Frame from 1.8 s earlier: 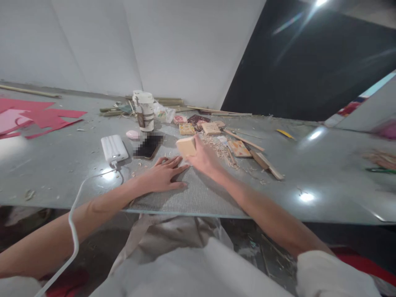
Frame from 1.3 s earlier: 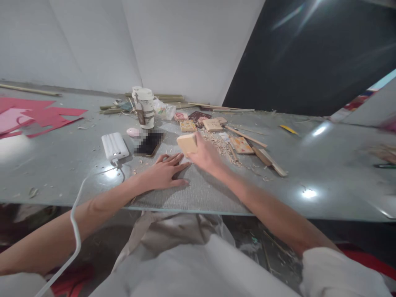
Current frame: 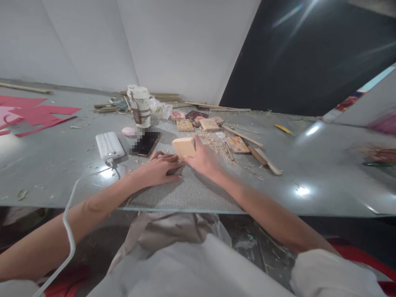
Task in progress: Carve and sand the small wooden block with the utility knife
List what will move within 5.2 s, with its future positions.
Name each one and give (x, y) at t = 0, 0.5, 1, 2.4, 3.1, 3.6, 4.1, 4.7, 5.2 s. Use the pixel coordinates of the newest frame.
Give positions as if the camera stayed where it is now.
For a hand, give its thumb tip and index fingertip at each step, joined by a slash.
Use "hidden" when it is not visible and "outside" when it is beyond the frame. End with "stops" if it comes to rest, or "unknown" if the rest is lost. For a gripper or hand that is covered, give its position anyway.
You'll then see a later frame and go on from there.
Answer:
small pale wooden block: (184, 148) (190, 141) (190, 139) (186, 139) (178, 144) (178, 145) (178, 144) (184, 142) (182, 145)

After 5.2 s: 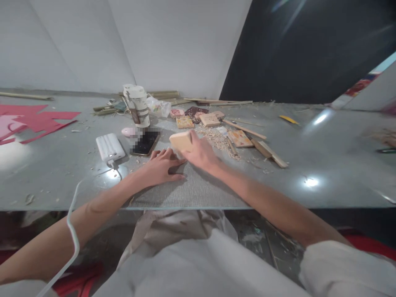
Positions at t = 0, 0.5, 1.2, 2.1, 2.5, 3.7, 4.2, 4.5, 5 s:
small pale wooden block: (181, 142) (181, 143) (183, 137) (189, 137) (187, 136) (205, 124) (200, 130) (196, 133) (190, 140)
right hand: (185, 146)/(187, 131) (187, 146)/(187, 130) (188, 145)/(188, 127) (190, 145)/(191, 129) (189, 145)/(191, 130) (200, 132)/(201, 119) unknown

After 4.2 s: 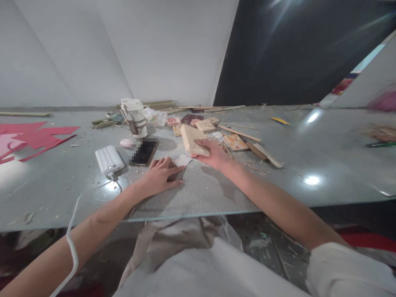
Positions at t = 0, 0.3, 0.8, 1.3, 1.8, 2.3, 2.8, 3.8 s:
small pale wooden block: (196, 139) (193, 143) (187, 149) (185, 150) (187, 149) (188, 147) (187, 148) (185, 150)

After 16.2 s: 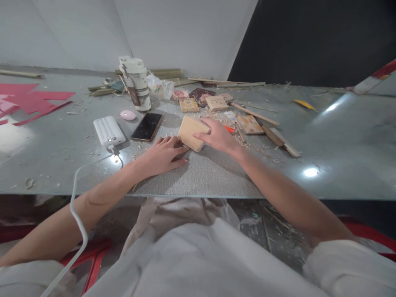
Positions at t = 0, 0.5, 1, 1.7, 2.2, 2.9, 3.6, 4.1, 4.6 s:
small pale wooden block: (193, 134) (197, 136) (198, 135) (199, 132) (199, 132) (200, 130) (213, 124) (215, 125) (211, 125)
small white sandpaper piece: hidden hidden (184, 146) (186, 145) (186, 145) (186, 144) (190, 145) (185, 132) (186, 130)
left hand: (186, 160)/(191, 149) (186, 160)/(189, 149) (186, 160)/(190, 150) (186, 160)/(190, 149) (186, 160)/(190, 149) (186, 156)/(190, 150) (186, 147)/(195, 132) (185, 127)/(183, 135) (184, 123)/(188, 129)
right hand: (193, 134)/(193, 126) (197, 134)/(205, 134) (200, 131)/(195, 123) (200, 129)/(195, 122) (201, 128)/(196, 120) (200, 123)/(195, 117) (217, 117)/(210, 120) stops

